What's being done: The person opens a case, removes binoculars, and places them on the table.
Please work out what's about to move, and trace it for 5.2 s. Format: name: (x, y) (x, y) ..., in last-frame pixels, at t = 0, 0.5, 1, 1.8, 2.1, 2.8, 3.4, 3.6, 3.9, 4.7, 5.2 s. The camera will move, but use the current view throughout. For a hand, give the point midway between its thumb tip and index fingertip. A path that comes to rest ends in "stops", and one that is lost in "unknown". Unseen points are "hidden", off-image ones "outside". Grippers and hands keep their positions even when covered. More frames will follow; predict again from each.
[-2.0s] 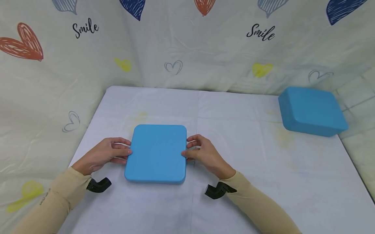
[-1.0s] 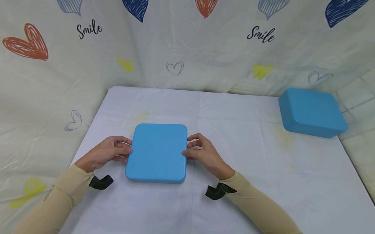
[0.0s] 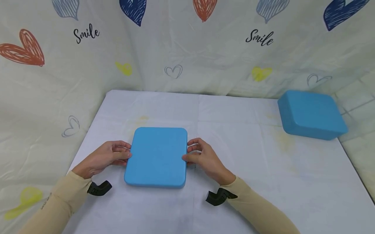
flat blue square lid: (156, 156) (155, 155) (154, 156) (156, 145) (156, 141) (158, 125) (160, 113) (160, 112) (160, 109) (165, 108) (166, 112)
left hand: (136, 152) (133, 152) (131, 152) (131, 141) (132, 136) (134, 121) (137, 109) (138, 108) (140, 105) (147, 105) (149, 110)
right hand: (189, 152) (189, 151) (188, 151) (191, 140) (191, 136) (192, 121) (192, 109) (192, 108) (191, 105) (192, 104) (192, 109)

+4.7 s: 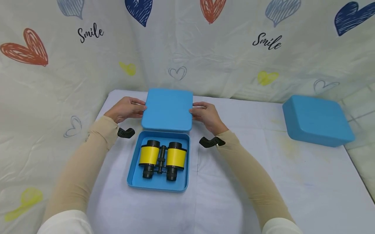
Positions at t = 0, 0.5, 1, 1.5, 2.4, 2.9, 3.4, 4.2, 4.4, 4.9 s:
flat blue square lid: (168, 110) (169, 114) stops
left hand: (150, 106) (152, 111) (153, 115) (153, 116) (140, 124) (140, 135) (143, 145) (137, 148) stops
right hand: (196, 107) (196, 112) (195, 114) (196, 116) (196, 118) (191, 125) (182, 139) (167, 156) (166, 156) (162, 158)

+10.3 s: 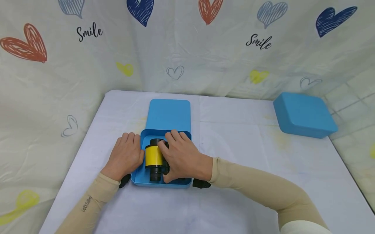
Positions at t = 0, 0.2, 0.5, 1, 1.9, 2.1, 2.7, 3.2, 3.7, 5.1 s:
yellow and black binoculars: (168, 160) (169, 157) (173, 154) (181, 150) (198, 144) (203, 143) (212, 143) (218, 144) (219, 147) (214, 157)
right hand: (167, 163) (170, 160) (174, 157) (182, 153) (200, 146) (205, 145) (214, 145) (220, 146) (221, 148) (216, 158)

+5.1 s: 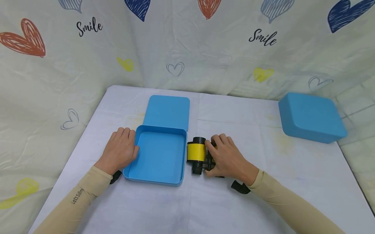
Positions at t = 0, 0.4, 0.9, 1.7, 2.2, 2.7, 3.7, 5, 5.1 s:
left hand: (136, 143) (136, 143) (136, 143) (136, 143) (136, 143) (136, 143) (136, 143) (157, 119) (161, 118)
right hand: (211, 158) (212, 159) (212, 160) (212, 160) (212, 161) (213, 161) (212, 161) (241, 138) (246, 136)

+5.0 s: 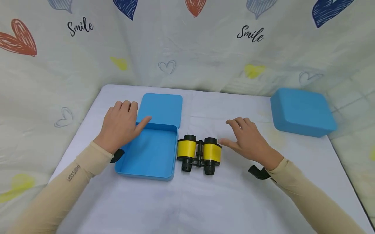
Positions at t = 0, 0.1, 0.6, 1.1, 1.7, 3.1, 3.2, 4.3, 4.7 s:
deep blue rectangular box: (303, 112) (303, 112) (303, 112) (303, 112) (303, 112) (300, 113) (300, 113) (292, 122) (288, 127)
left hand: (145, 115) (149, 114) (169, 110) (189, 104) (212, 102) (250, 100) (251, 100) (267, 115) (275, 119)
right hand: (229, 133) (234, 131) (257, 125) (280, 116) (306, 110) (329, 110) (330, 110) (321, 124) (316, 128)

